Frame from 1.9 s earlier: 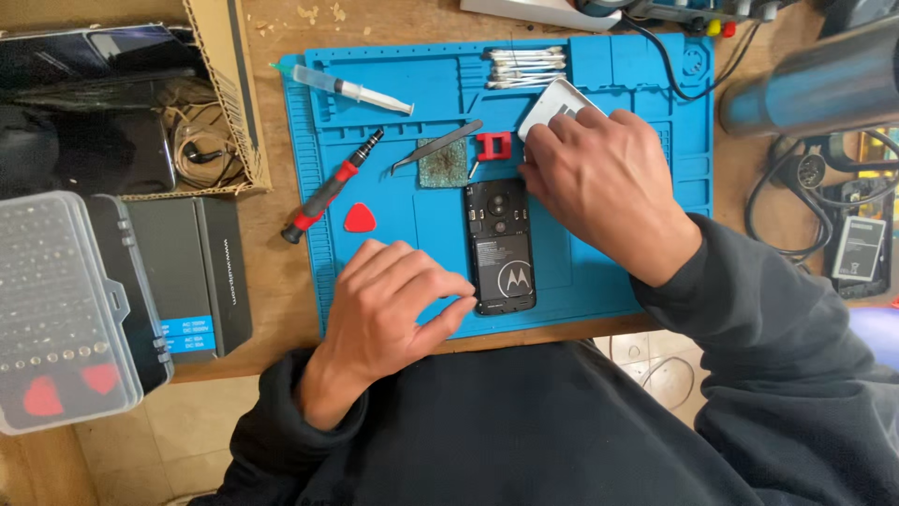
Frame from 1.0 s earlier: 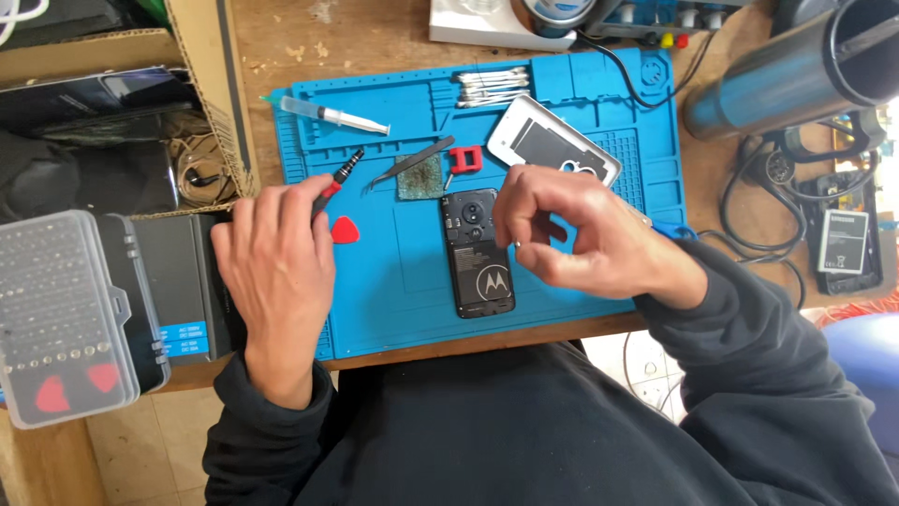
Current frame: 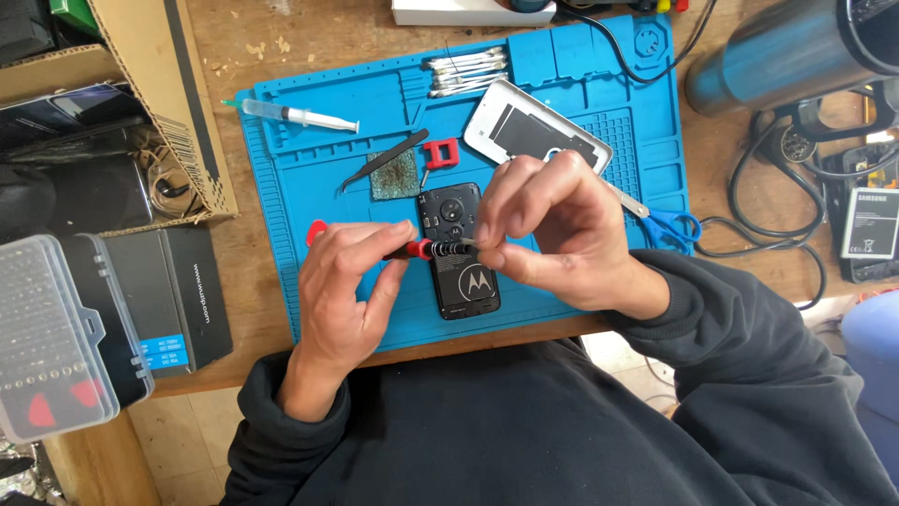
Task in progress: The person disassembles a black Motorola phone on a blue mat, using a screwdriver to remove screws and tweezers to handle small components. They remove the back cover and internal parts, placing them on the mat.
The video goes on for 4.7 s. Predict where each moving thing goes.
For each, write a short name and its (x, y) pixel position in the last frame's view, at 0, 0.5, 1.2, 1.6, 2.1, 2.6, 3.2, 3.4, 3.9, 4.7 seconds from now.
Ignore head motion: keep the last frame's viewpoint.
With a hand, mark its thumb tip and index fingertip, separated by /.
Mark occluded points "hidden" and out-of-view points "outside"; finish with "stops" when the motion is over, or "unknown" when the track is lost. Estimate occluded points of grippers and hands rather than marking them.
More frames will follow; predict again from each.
red and black precision screwdriver: (410, 249) (409, 246) (426, 288) (497, 216) (669, 188) (686, 165) (667, 155) (666, 156) (629, 166) (521, 182)
black Motorola phone: (458, 252) (458, 252) (458, 252) (458, 252) (458, 252) (458, 252) (460, 246) (459, 248) (459, 251) (464, 271)
left hand: (405, 257)/(401, 231) (398, 253)/(397, 231) (448, 292)/(429, 261) (420, 279)/(410, 240) (383, 252)/(401, 267) (389, 257)/(392, 268) (485, 331)/(436, 205) (477, 341)/(439, 201) (476, 333)/(437, 196) (466, 292)/(430, 227)
right hand: (482, 256)/(524, 230) (477, 255)/(505, 231) (443, 281)/(443, 261) (528, 224)/(500, 230) (669, 222)/(655, 222) (700, 221)/(681, 193) (677, 211)/(706, 146) (650, 206)/(642, 202) (585, 213)/(608, 219) (495, 248)/(516, 232)

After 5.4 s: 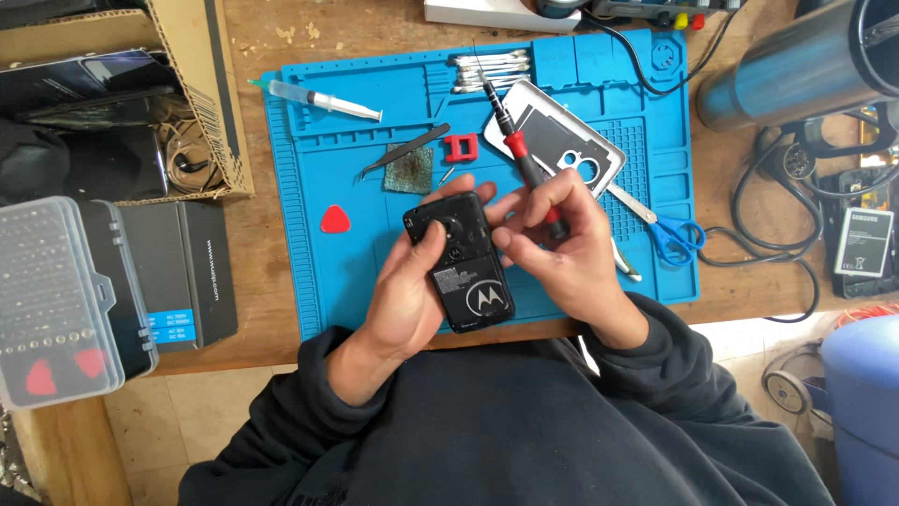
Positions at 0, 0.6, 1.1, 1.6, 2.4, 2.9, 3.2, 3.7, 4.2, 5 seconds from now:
red and black precision screwdriver: (527, 167) (574, 188) (603, 235) (600, 233) (601, 236) (590, 233) (586, 235) (586, 234) (585, 230) (535, 253)
black Motorola phone: (461, 263) (433, 273) (430, 269) (433, 273) (440, 277) (437, 273) (439, 275) (440, 281) (440, 279) (432, 285)
left hand: (439, 221)/(471, 175) (357, 206)/(451, 185) (354, 206)/(444, 182) (364, 207)/(452, 196) (378, 207)/(461, 201) (378, 210)/(456, 197) (379, 209)/(461, 200) (376, 209)/(465, 205) (377, 209)/(465, 203) (378, 222)/(458, 211)
right hand: (492, 233)/(524, 220) (580, 237)/(570, 226) (659, 250)/(668, 226) (659, 243)/(682, 226) (671, 249)/(677, 236) (626, 245)/(665, 233) (616, 228)/(664, 230) (622, 233)/(654, 224) (626, 227)/(653, 226) (566, 257)/(606, 243)

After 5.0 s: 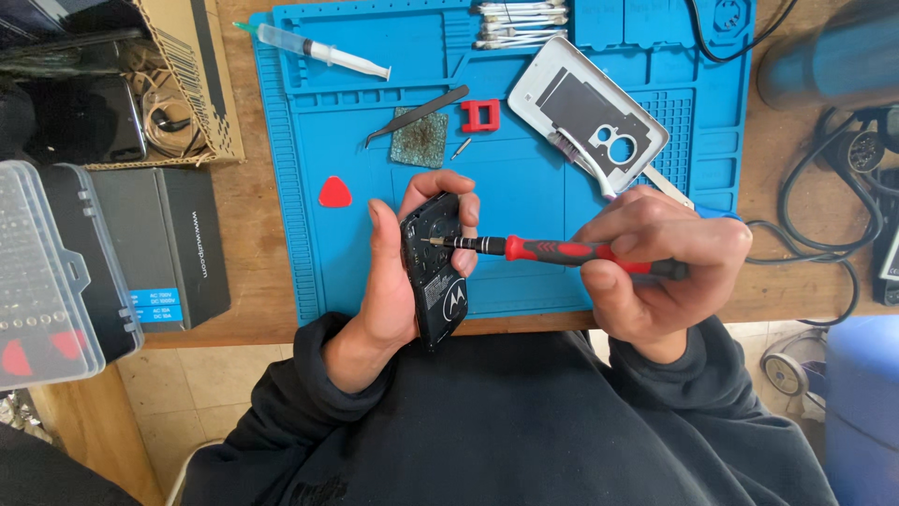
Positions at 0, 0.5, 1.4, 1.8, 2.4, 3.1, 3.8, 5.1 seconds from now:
red and black precision screwdriver: (555, 252) (558, 248) (567, 246) (568, 233) (570, 226) (567, 229) (565, 218) (544, 128)
black Motorola phone: (434, 270) (436, 270) (440, 280) (438, 284) (434, 286) (435, 284) (442, 263) (475, 232)
left hand: (375, 203)/(467, 193) (388, 213)/(465, 201) (392, 227)/(473, 216) (393, 234)/(477, 224) (397, 233)/(477, 224) (396, 230)/(476, 221) (453, 236)/(456, 137) (482, 249)/(468, 190)
right hand: (591, 260)/(639, 245) (603, 256)/(643, 241) (614, 251)/(619, 220) (605, 222)/(598, 205) (604, 236)/(624, 176) (595, 251)/(615, 189) (576, 216)/(609, 188) (484, 148)/(538, 112)

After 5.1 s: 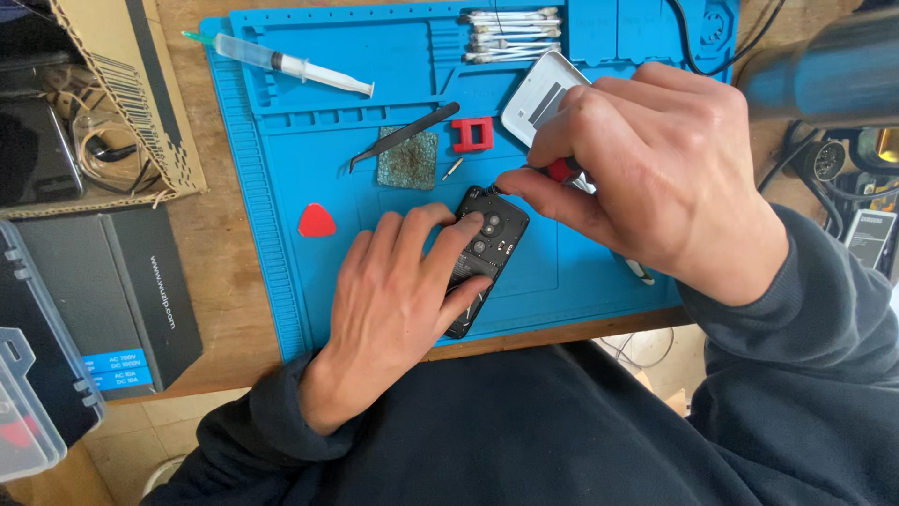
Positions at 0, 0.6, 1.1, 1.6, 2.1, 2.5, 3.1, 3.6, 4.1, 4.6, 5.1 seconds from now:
red and black precision screwdriver: (562, 171) (646, 147) (652, 269) (615, 257) (607, 260) (584, 294) (584, 289) (583, 285) (577, 286) (578, 277) (574, 285)
black Motorola phone: (476, 261) (476, 268) (460, 277) (458, 282) (459, 282) (533, 314) stops
left hand: (482, 276)/(469, 221) (464, 300)/(505, 249) (446, 295)/(496, 264) (446, 313)/(487, 266) (446, 314)/(481, 277) (562, 329)/(607, 285) (605, 310)/(650, 303) (596, 298)/(612, 310) (589, 308)/(608, 313) (572, 294)/(598, 298) (588, 276)/(609, 313)
right hand: (497, 189)/(555, 154) (641, 164)/(707, 113) (660, 270)/(781, 257) (621, 270)/(715, 243) (610, 269)/(686, 253) (605, 301)/(611, 284) (635, 300)/(719, 229) (726, 271)/(775, 241) (722, 265)/(772, 237) (710, 265)/(764, 240) (707, 266)/(763, 244)

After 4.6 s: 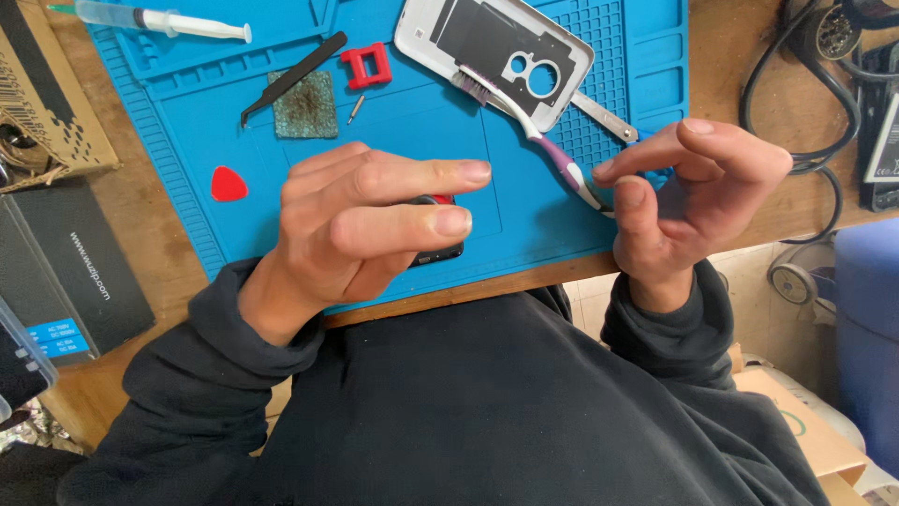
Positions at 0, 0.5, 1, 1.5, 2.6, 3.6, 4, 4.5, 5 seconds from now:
red and black precision screwdriver: (438, 204) (447, 214) (447, 202) (446, 189) (437, 194) (420, 213) (414, 219) (454, 205) (432, 206)
black Motorola phone: (424, 250) (424, 250) (424, 250) (424, 250) (424, 250) (369, 246) (383, 240) stops
left hand: (447, 225)/(452, 223) (474, 205)/(480, 241) (465, 192)/(485, 205) (469, 211)/(458, 215) (476, 227)/(441, 219) (425, 251)/(375, 186) (401, 262)/(368, 215) (415, 274)/(376, 219) (417, 276)/(379, 221)
right hand: (632, 176)/(688, 133) (627, 178)/(688, 138) (630, 177)/(692, 138) (625, 177)/(688, 138) (615, 179)/(664, 143) (414, 189)/(488, 212) (450, 225)/(440, 216) (476, 224)/(424, 186) (442, 210)/(433, 180)

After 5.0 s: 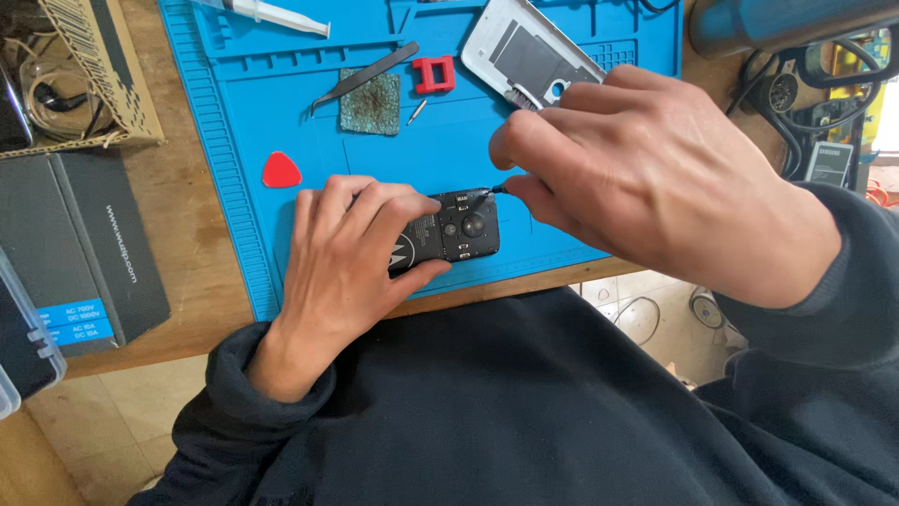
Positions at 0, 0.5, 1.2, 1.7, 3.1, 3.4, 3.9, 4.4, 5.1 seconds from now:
red and black precision screwdriver: (506, 188) (507, 191) (520, 186) (530, 183) (544, 175) (502, 187) (537, 178) (550, 178) (546, 177)
right hand: (512, 193)/(512, 164) (515, 196)/(509, 157) (534, 201)/(506, 186) (545, 212)/(505, 181) (538, 220)/(511, 146) (526, 200)/(513, 178) (532, 196)/(498, 146) (537, 235)/(508, 125) (533, 194)/(535, 149)

